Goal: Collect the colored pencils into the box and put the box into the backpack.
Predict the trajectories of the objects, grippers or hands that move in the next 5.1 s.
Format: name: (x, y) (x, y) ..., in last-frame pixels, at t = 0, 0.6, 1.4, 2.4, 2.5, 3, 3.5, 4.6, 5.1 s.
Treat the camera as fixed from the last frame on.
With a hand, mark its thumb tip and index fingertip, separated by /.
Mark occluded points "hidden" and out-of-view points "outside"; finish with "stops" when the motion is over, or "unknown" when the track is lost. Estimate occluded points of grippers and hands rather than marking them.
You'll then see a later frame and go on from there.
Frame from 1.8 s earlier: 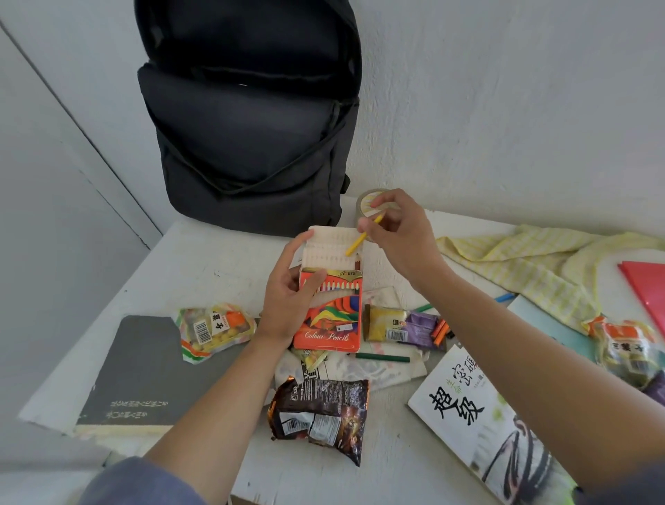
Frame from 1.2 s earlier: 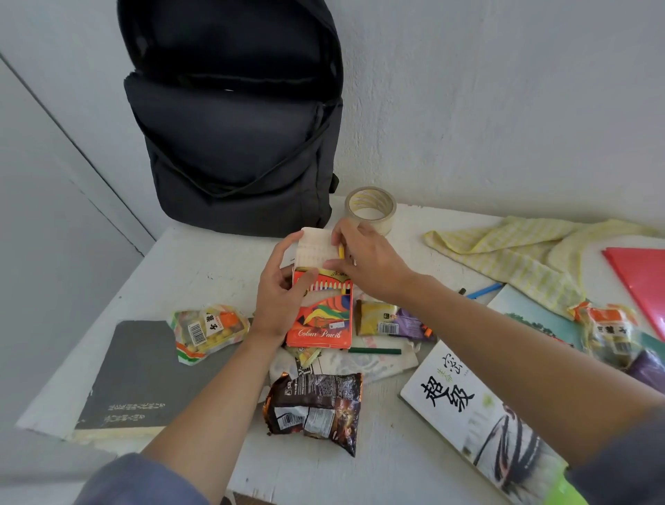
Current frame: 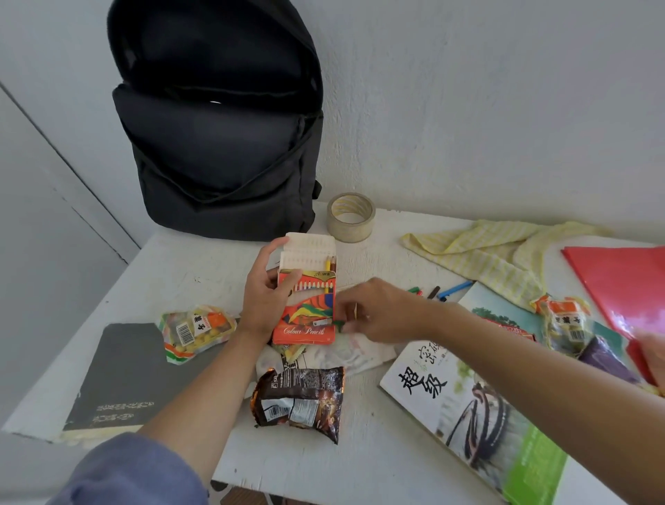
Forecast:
red colored pencil box: (306, 296) (308, 299) (314, 290) (347, 289) (351, 291) (361, 297) (360, 300) (372, 291) (375, 299)
yellow pencil: (327, 268) (329, 270) (336, 260) (373, 255) (377, 257) (393, 266) (392, 270) (410, 256) (411, 266)
dark green pencil: (330, 322) (322, 251) (335, 260) (377, 259) (380, 260) (399, 268) (399, 273) (422, 258) (423, 270)
green pencil: (414, 291) hidden hidden hidden hidden (432, 244) (428, 214) (432, 232) (429, 271)
left hand: (298, 269)/(289, 242) (301, 269)/(290, 242) (309, 260)/(308, 233) (345, 260)/(346, 227) (346, 263)/(348, 230) (362, 266)/(362, 230) (361, 266)/(366, 229) (373, 237)/(377, 212) (375, 249)/(382, 224)
right hand: (347, 325)/(344, 323) (320, 247)/(324, 234) (396, 301)/(391, 299) (418, 292)/(411, 295) (423, 287)/(417, 290) (425, 235)/(418, 239) (419, 218)/(399, 214) (404, 228)/(417, 196) (425, 220)/(420, 233)

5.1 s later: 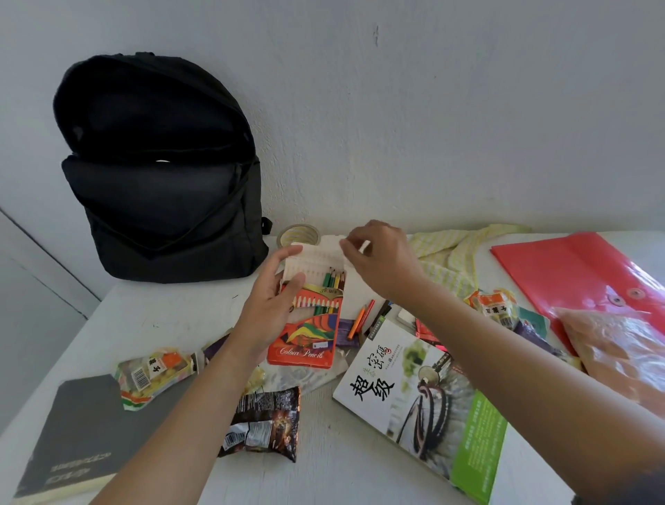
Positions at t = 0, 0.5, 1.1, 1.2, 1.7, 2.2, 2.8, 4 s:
red colored pencil box: (309, 315) (299, 316) (285, 310) (286, 310) (293, 309) (295, 312) (287, 307) (295, 305)
yellow pencil: (337, 281) (327, 283) (312, 278) (313, 277) (321, 273) (321, 279) (312, 274) hidden
dark green pencil: (331, 281) (321, 283) (307, 277) (308, 276) (316, 273) (316, 278) (308, 274) hidden
green pencil: (326, 280) (316, 282) (301, 277) (303, 275) (311, 272) (311, 278) (303, 273) hidden
orange pencil: (357, 322) (357, 322) (348, 287) (333, 259) (301, 258) (305, 276) (295, 271) hidden
red pencil: (365, 317) (365, 317) (365, 317) (365, 317) (365, 317) (365, 317) (342, 267) (289, 259)
left hand: (303, 271)/(305, 248) (294, 275)/(294, 252) (280, 270)/(280, 248) (281, 269)/(281, 247) (288, 264)/(287, 240) (299, 286)/(289, 252) (294, 282)/(281, 246) (302, 269)/(295, 236)
right hand: (344, 239)/(344, 251) (348, 313)/(372, 303) (349, 278)/(351, 286) (334, 252)/(332, 262) (302, 255)/(305, 236) (347, 276)/(357, 283) (350, 254)/(348, 266) (307, 253)/(310, 251)

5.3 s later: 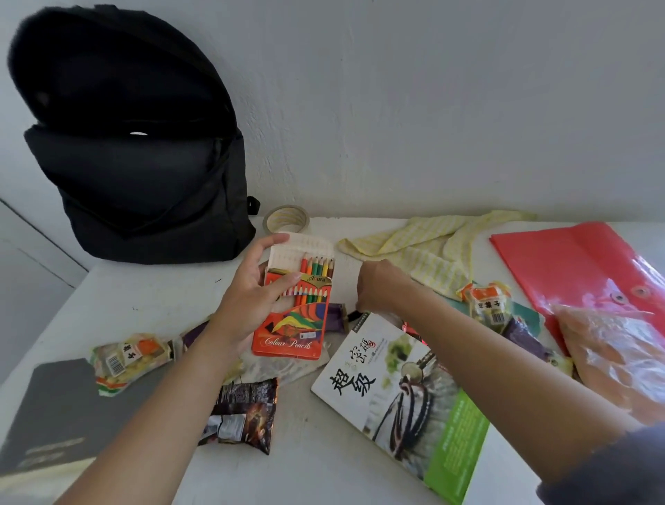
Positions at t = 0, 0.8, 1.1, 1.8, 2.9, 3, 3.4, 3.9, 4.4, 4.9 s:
red colored pencil box: (295, 308) (295, 303) (300, 296) (308, 289) (304, 293) (302, 291) (300, 285) (309, 286) (311, 280) (305, 283)
yellow pencil: (324, 271) (324, 267) (332, 262) hidden (337, 263) (334, 262) (331, 256) (337, 255) (344, 254) (338, 260)
dark green pencil: (319, 270) (319, 266) (327, 261) hidden (332, 262) (329, 261) (326, 255) (332, 254) (339, 253) (333, 259)
green pencil: (314, 269) (313, 265) (322, 260) hidden (328, 261) (325, 259) (321, 254) (328, 253) (335, 251) (329, 257)
orange pencil: (310, 268) (308, 264) (316, 258) hidden (323, 259) (320, 257) (317, 253) (324, 251) (330, 250) (325, 256)
red pencil: (304, 266) (303, 263) (310, 255) hidden (319, 255) (316, 254) (313, 249) (320, 247) (327, 245) (322, 251)
brown pencil: hidden (353, 245) (328, 219) (317, 241) (315, 252) (311, 252) (309, 246) (316, 244) (324, 242) (319, 248)
black pencil: (354, 315) (354, 315) (354, 315) (354, 315) (359, 293) (356, 258) (339, 219) (329, 231) (319, 243) (313, 247)
light blue pencil: hidden (379, 288) (379, 288) (379, 288) (379, 288) (379, 288) (379, 288) (379, 288) (378, 289) (351, 217)
left hand: (300, 273)/(292, 239) (302, 268)/(293, 236) (308, 260)/(301, 228) (316, 255)/(306, 217) (312, 262)/(304, 227) (310, 260)/(302, 225) (309, 256)/(301, 219) (323, 255)/(318, 217) (317, 241)/(313, 216) (316, 262)/(310, 219)
right hand: (367, 304)/(370, 299) (354, 246)/(352, 224) (332, 212)/(345, 198) (314, 250)/(316, 227) (372, 290)/(367, 292) (368, 261)/(364, 265) (346, 207)/(350, 210) (313, 248)/(328, 230) (384, 284)/(380, 283) (335, 212)/(336, 218)

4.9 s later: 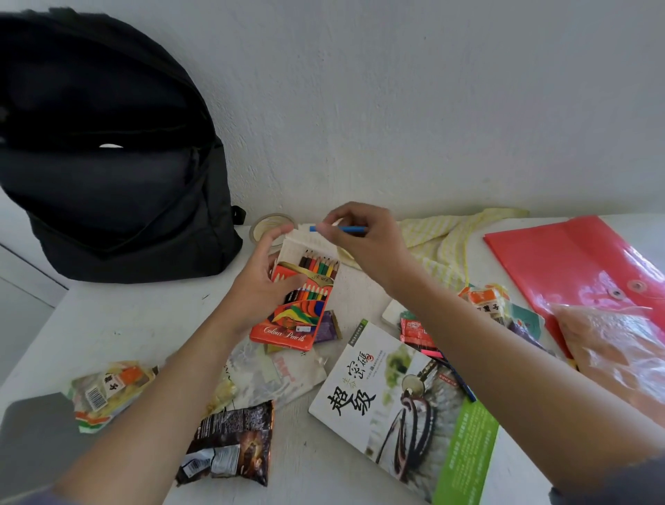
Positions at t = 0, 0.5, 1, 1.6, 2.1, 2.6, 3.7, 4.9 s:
red colored pencil box: (296, 298) (306, 301) (329, 305) (343, 337) (368, 337) (393, 332) (377, 322) (390, 326)
yellow pencil: (329, 272) (345, 266) (368, 273) (375, 301) (403, 300) (423, 296) (404, 284) (423, 290)
dark green pencil: (324, 271) (340, 264) (362, 270) (371, 299) (397, 299) (418, 295) (399, 283) (418, 289)
green pencil: (320, 269) (334, 262) (358, 269) (366, 297) (393, 297) (413, 293) (395, 283) (413, 287)
orange pencil: (316, 268) (330, 261) (352, 267) (363, 296) (387, 295) (409, 292) (390, 282) (408, 286)
red pencil: (312, 266) (326, 259) (348, 265) (358, 294) (383, 294) (405, 291) (386, 281) (403, 285)
brown pencil: (308, 263) (320, 256) (342, 263) (354, 293) (378, 292) (399, 289) (381, 280) (399, 283)
black pencil: (302, 261) (314, 256) (339, 265) (354, 296) (385, 295) (412, 293) (392, 281) (411, 284)
light blue pencil: (341, 229) (318, 236) (332, 260) (345, 290) (370, 291) (394, 289) (378, 279) (394, 281)
dark blue pencil: (463, 384) (463, 384) (463, 384) (463, 384) (470, 344) (477, 300) (392, 280) (410, 283)
pink pencil: (433, 354) (433, 354) (433, 354) (433, 354) (433, 354) (433, 354) (433, 354) (391, 238)
left hand: (307, 275)/(298, 230) (318, 267)/(307, 216) (341, 275)/(326, 222) (352, 304)/(337, 267) (376, 306)/(364, 263) (399, 303)/(389, 254) (379, 293)/(361, 269) (398, 292)/(384, 245)
right hand: (324, 223)/(325, 228) (297, 240)/(325, 216) (363, 222)/(362, 224) (438, 351)/(452, 343) (450, 329)/(457, 325) (440, 269)/(431, 269) (435, 318)/(442, 317) (393, 236)/(402, 215)

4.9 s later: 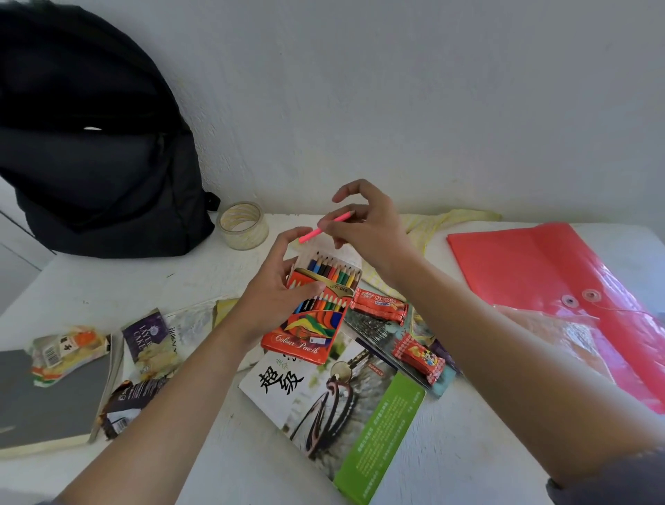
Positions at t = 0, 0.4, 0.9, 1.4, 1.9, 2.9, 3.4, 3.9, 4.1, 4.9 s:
red colored pencil box: (314, 310) (313, 309) (312, 306) (296, 310) (296, 309) (284, 310) (287, 321) (278, 313) (276, 311) (228, 320)
yellow pencil: (350, 279) (351, 279) (349, 277) (331, 280) (331, 279) (327, 286) (325, 290) hidden hidden hidden
dark green pencil: (345, 278) (345, 278) (345, 276) (326, 279) (326, 277) (322, 285) (319, 289) hidden hidden hidden
green pencil: (341, 276) (341, 275) (340, 273) (322, 277) (321, 276) (317, 283) (315, 287) hidden hidden hidden
orange pencil: (336, 274) (336, 273) (336, 272) (317, 274) (316, 274) (312, 281) (310, 285) hidden hidden hidden
red pencil: (331, 273) (332, 272) (331, 270) (314, 273) (313, 273) (309, 279) (306, 283) hidden hidden hidden
brown pencil: (327, 271) (328, 270) (326, 268) (309, 271) (308, 270) hidden hidden hidden hidden hidden
black pencil: (323, 269) (324, 268) (322, 267) (304, 270) (304, 269) hidden hidden hidden hidden hidden
light blue pencil: (318, 268) (318, 266) (317, 264) (299, 269) (299, 268) (285, 266) (294, 278) hidden hidden hidden
dark blue pencil: (312, 266) (314, 263) (314, 261) (296, 266) (295, 265) (279, 264) (287, 276) hidden hidden hidden
pink pencil: (325, 227) (323, 241) (306, 260) (288, 265) (288, 264) (273, 261) (282, 273) (274, 261) (270, 260) hidden
dark purple pencil: (376, 353) (376, 353) (376, 353) (376, 353) (375, 358) (304, 260) (292, 256) (265, 259) (261, 259) hidden
left hand: (326, 279)/(316, 233) (327, 276)/(316, 231) (327, 275)/(314, 232) (308, 275)/(293, 235) (305, 275)/(293, 236) (294, 271)/(270, 254) (301, 283)/(291, 248) (291, 273)/(259, 235) (288, 271)/(258, 234) (223, 270)/(200, 251)
right hand: (324, 225)/(336, 206) (322, 239)/(335, 212) (324, 233)/(323, 228) (371, 338)/(367, 338) (364, 353)/(365, 340) (307, 255)/(293, 258) (294, 253)/(300, 230) (276, 237)/(275, 239) (276, 233)/(273, 226) (232, 264)/(230, 253)

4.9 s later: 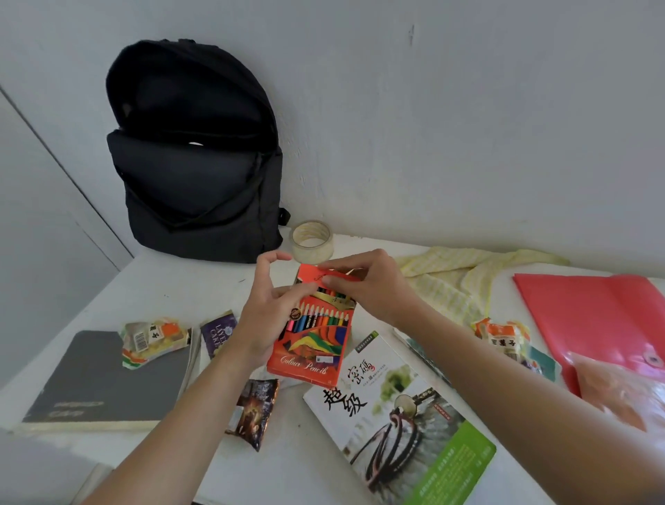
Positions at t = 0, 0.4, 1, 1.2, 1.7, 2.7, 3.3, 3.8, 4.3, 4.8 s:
red colored pencil box: (314, 328) (263, 297) (243, 272) (249, 250) (258, 223) (282, 214) (268, 211) (252, 209) (226, 189) (170, 196)
left hand: (317, 281)/(296, 261) (259, 263)/(270, 267) (242, 224)/(246, 217) (236, 211)/(241, 215) (231, 202)/(233, 208) (251, 192)/(247, 201) (240, 191)/(236, 201) (224, 190)/(219, 200) (195, 168)/(188, 175) (153, 156)/(156, 154)
right hand: (323, 276)/(320, 266) (279, 249)/(281, 245) (259, 229)/(253, 231) (278, 207)/(274, 213) (275, 243)/(282, 220) (307, 234)/(310, 219) (308, 214)/(296, 217) (294, 214)/(281, 214) (270, 194)/(262, 201) (188, 187)/(198, 165)

